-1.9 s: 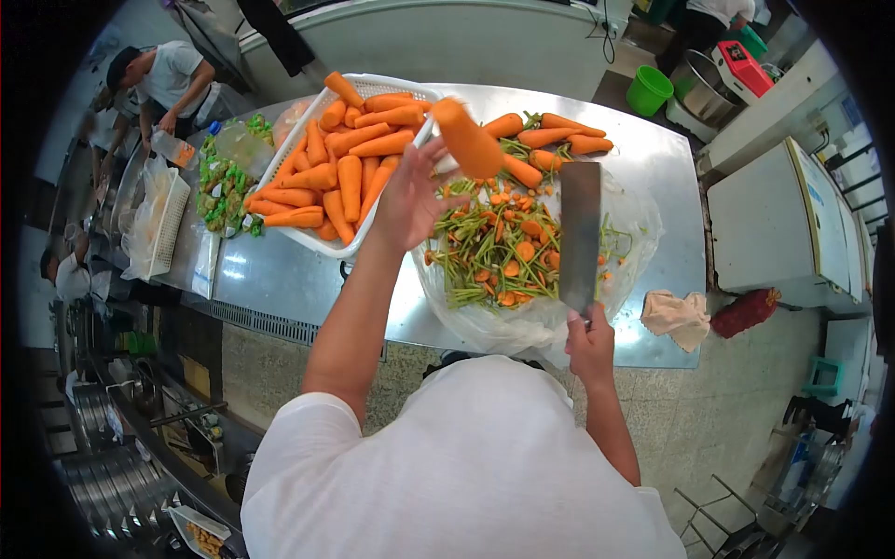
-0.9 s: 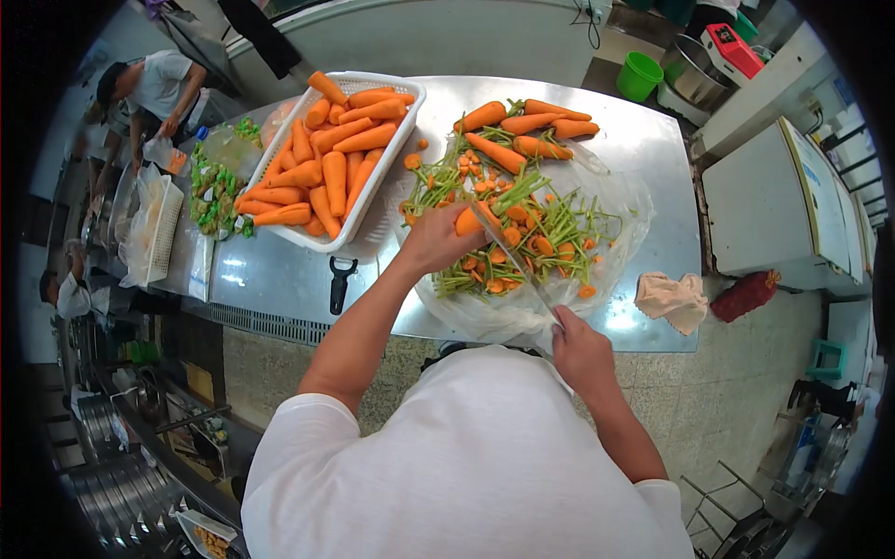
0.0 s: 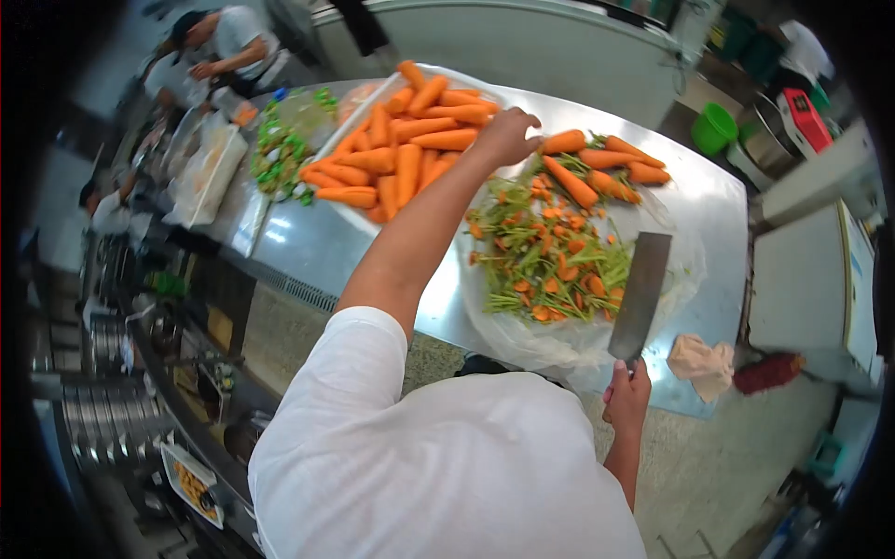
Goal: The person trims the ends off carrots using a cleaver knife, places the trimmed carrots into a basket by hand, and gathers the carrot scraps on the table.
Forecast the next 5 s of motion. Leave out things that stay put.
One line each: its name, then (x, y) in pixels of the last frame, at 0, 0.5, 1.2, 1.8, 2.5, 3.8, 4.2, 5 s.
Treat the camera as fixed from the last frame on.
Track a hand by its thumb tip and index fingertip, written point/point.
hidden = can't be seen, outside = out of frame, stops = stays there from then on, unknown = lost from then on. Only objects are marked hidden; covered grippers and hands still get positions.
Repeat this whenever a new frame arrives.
cleaver knife: (639, 298) (676, 350) (648, 289) (598, 269) (612, 296) (641, 297) (666, 341) (619, 266)
carrot: (647, 173) (657, 176) (594, 204) (533, 187) (565, 226) (432, 156) stops
carrot: (613, 186) (613, 186) (613, 186) (613, 186) (613, 186) (613, 186) (618, 192) (553, 246)
left hand: (539, 139)/(535, 127) (641, 173)/(636, 165) (575, 220)/(571, 203) (501, 208)/(520, 174) (587, 228)/(581, 240) (561, 181)/(557, 167) (609, 194)/(612, 184) (572, 232)/(572, 240)
right hand: (621, 361)/(619, 367) (643, 405)/(642, 403) (627, 362)/(628, 362) (586, 344)/(588, 344) (612, 365)/(623, 347) (618, 360)/(618, 360) (635, 398)/(634, 396) (613, 344)/(618, 340)

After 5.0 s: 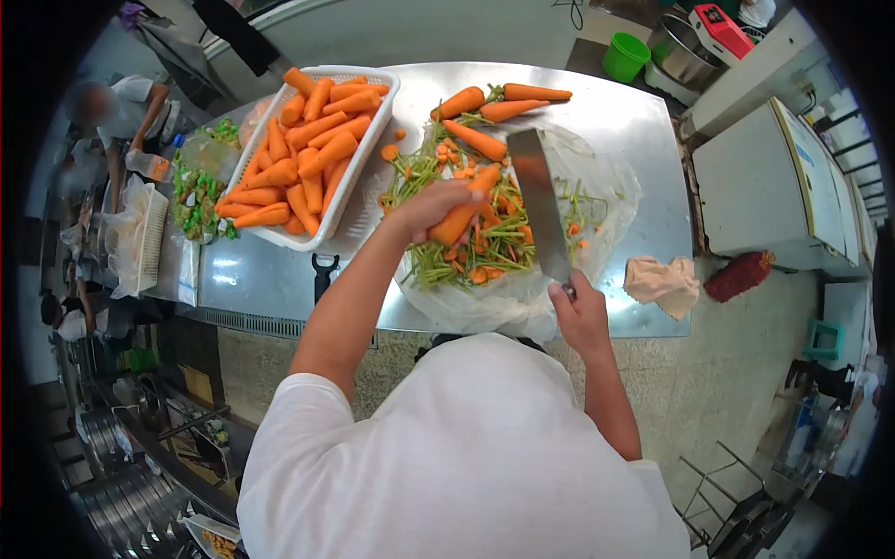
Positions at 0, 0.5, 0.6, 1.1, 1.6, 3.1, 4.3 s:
cleaver knife: (540, 207) (515, 230) (531, 223) (520, 242) (485, 227) (518, 236) (502, 221)
carrot: (464, 205) (449, 217) (435, 177) (459, 215) (459, 226) (293, 88) (293, 88)
carrot: (475, 140) (475, 140) (475, 140) (475, 140) (475, 140) (467, 201) (433, 183)
left hand: (478, 186)/(483, 194) (465, 206)/(468, 220) (440, 151)/(470, 176) (480, 200)/(477, 212) (477, 230)/(457, 222) (495, 206)/(488, 214) (404, 183)/(408, 171)
right hand: (555, 287)/(560, 281) (529, 296)/(537, 287) (537, 297)/(543, 293) (547, 315)/(552, 296) (511, 292)/(522, 279) (560, 317)/(565, 294) (512, 293)/(515, 284)

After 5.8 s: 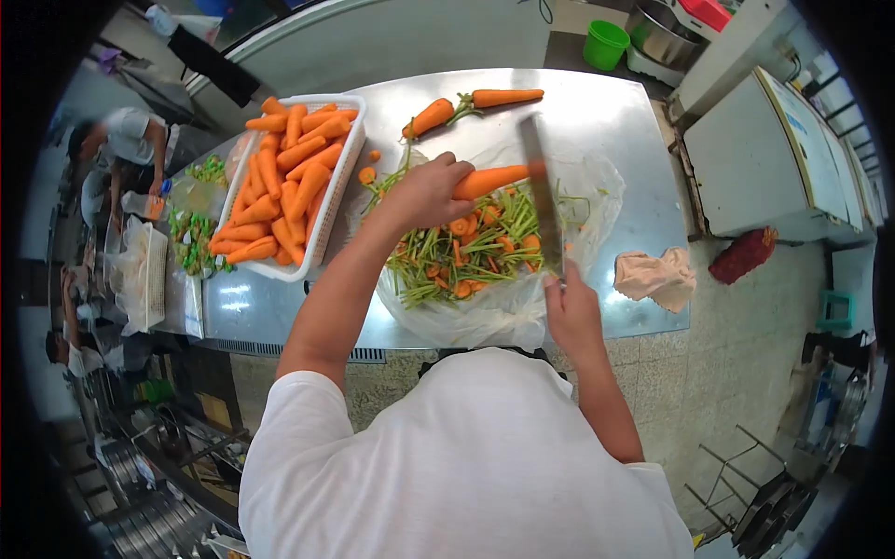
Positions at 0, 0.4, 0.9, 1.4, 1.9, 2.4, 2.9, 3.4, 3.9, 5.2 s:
cleaver knife: (541, 196) (542, 237) (518, 251) (487, 276) (456, 219) (544, 236) (610, 292) (566, 200) (515, 235) (491, 277)
carrot: (489, 180) (410, 117) (431, 248) (432, 234) (381, 210) (295, 168) stops
carrot: (506, 98) (506, 98) (506, 98) (506, 98) (506, 98) (506, 98) (506, 91) (465, 196) (403, 190) (434, 245)
left hand: (467, 203)/(469, 172) (411, 149)/(431, 130) (446, 237)/(458, 221) (453, 241)/(452, 241) (404, 220)/(379, 205) (419, 112)/(411, 99) (488, 105)/(480, 93) (442, 217)/(436, 215) (378, 224)/(396, 191) (451, 241)/(443, 262)
right hand: (557, 278)/(565, 263) (544, 311)/(544, 307) (538, 336)/(544, 317) (531, 348)/(532, 320) (489, 286)/(495, 272) (551, 315)/(554, 303) (602, 359)/(605, 354) (567, 297)/(572, 286) (526, 314)/(532, 302) (529, 340)/(531, 316)

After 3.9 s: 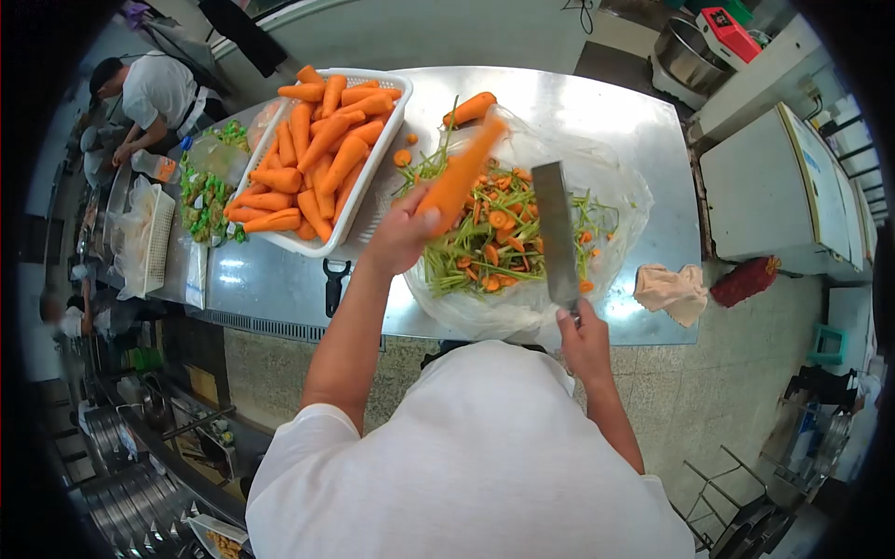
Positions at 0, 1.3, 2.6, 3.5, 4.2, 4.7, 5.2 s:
cleaver knife: (555, 235) (532, 274) (603, 249) (546, 247) (519, 211) (552, 227) (519, 238)
carrot: (461, 175) (477, 235) (288, 162) stops
carrot: (470, 109) (470, 109) (470, 109) (501, 208) (493, 229) (443, 185) (462, 213)
left hand: (437, 205)/(450, 176) (498, 233)/(485, 253) (455, 87)/(452, 82) (515, 226)/(513, 216) (512, 248)/(493, 214) (432, 182)/(423, 167) (448, 219)/(451, 201)
right hand: (559, 313)/(564, 302) (562, 339)/(566, 315) (596, 325)/(597, 321) (576, 317)/(583, 294) (535, 287)/(540, 272) (556, 314)/(563, 296) (534, 301)/(538, 293)

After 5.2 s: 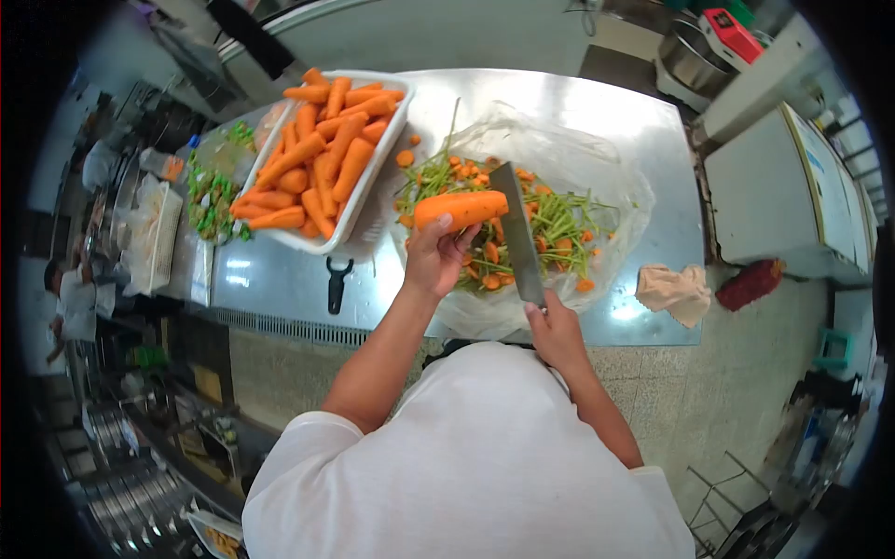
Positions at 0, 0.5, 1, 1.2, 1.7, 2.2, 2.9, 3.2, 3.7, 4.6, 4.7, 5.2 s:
cleaver knife: (517, 235) (547, 231) (586, 254) (618, 244) (636, 255) (669, 221) (658, 206) (653, 277) (626, 358) (595, 321) (587, 318) (470, 279)
clear plastic bag with carrot scraps: (531, 224) (531, 224) (531, 224) (531, 224) (531, 224) (531, 224) (531, 224) (525, 233) (519, 233) (540, 208) (539, 200) (533, 189)
carrot: (460, 210) (265, 136) (275, 150) stops
left hand: (447, 215)/(450, 198) (274, 135)/(249, 129) (385, 147)/(380, 137) (477, 210)/(467, 187) (413, 155)/(424, 142) (416, 151)/(424, 142) (452, 129)/(452, 118) (476, 127)/(485, 115) (476, 135)/(477, 132) (526, 163)/(538, 152) (524, 139)/(531, 122) (530, 117)/(539, 94)
right hand: (532, 298)/(537, 290) (553, 301)/(554, 298) (574, 318)/(575, 319) (600, 305)/(598, 305) (619, 315)/(619, 313) (664, 282)/(671, 271) (654, 264)/(663, 253) (631, 341)/(635, 332) (595, 407)/(598, 402) (577, 356)/(580, 356) (565, 352)/(570, 354) (464, 322)/(476, 321)

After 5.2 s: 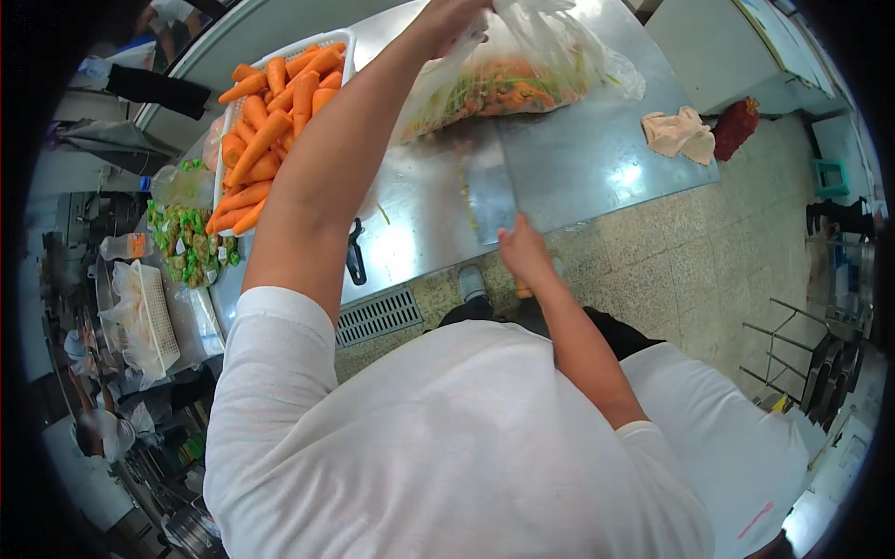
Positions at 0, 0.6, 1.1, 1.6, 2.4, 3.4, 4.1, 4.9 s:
cleaver knife: (488, 184) (563, 161) (501, 157) (455, 200) (413, 197) (418, 233) (411, 217) (406, 215)
clear plastic bag with carrot scraps: (515, 73) (510, 64) (502, 59) (521, 65) (483, 96) (478, 120) (492, 115) (492, 115)
small bunch of green stem scraps: hidden hidden hidden (435, 215) (374, 245) (374, 245) (374, 245) (379, 234)
left hand: outside outside outside outside (594, 132)/(599, 110) (396, 194)/(394, 187) (384, 126)/(374, 118) (399, 251)/(384, 236)
right hand: (501, 229)/(512, 225) (565, 201)/(571, 201) (513, 190)/(525, 192) (493, 246)/(494, 240) (433, 250)/(440, 224) (430, 248)/(445, 238) (436, 244)/(449, 235) (439, 246)/(453, 237)

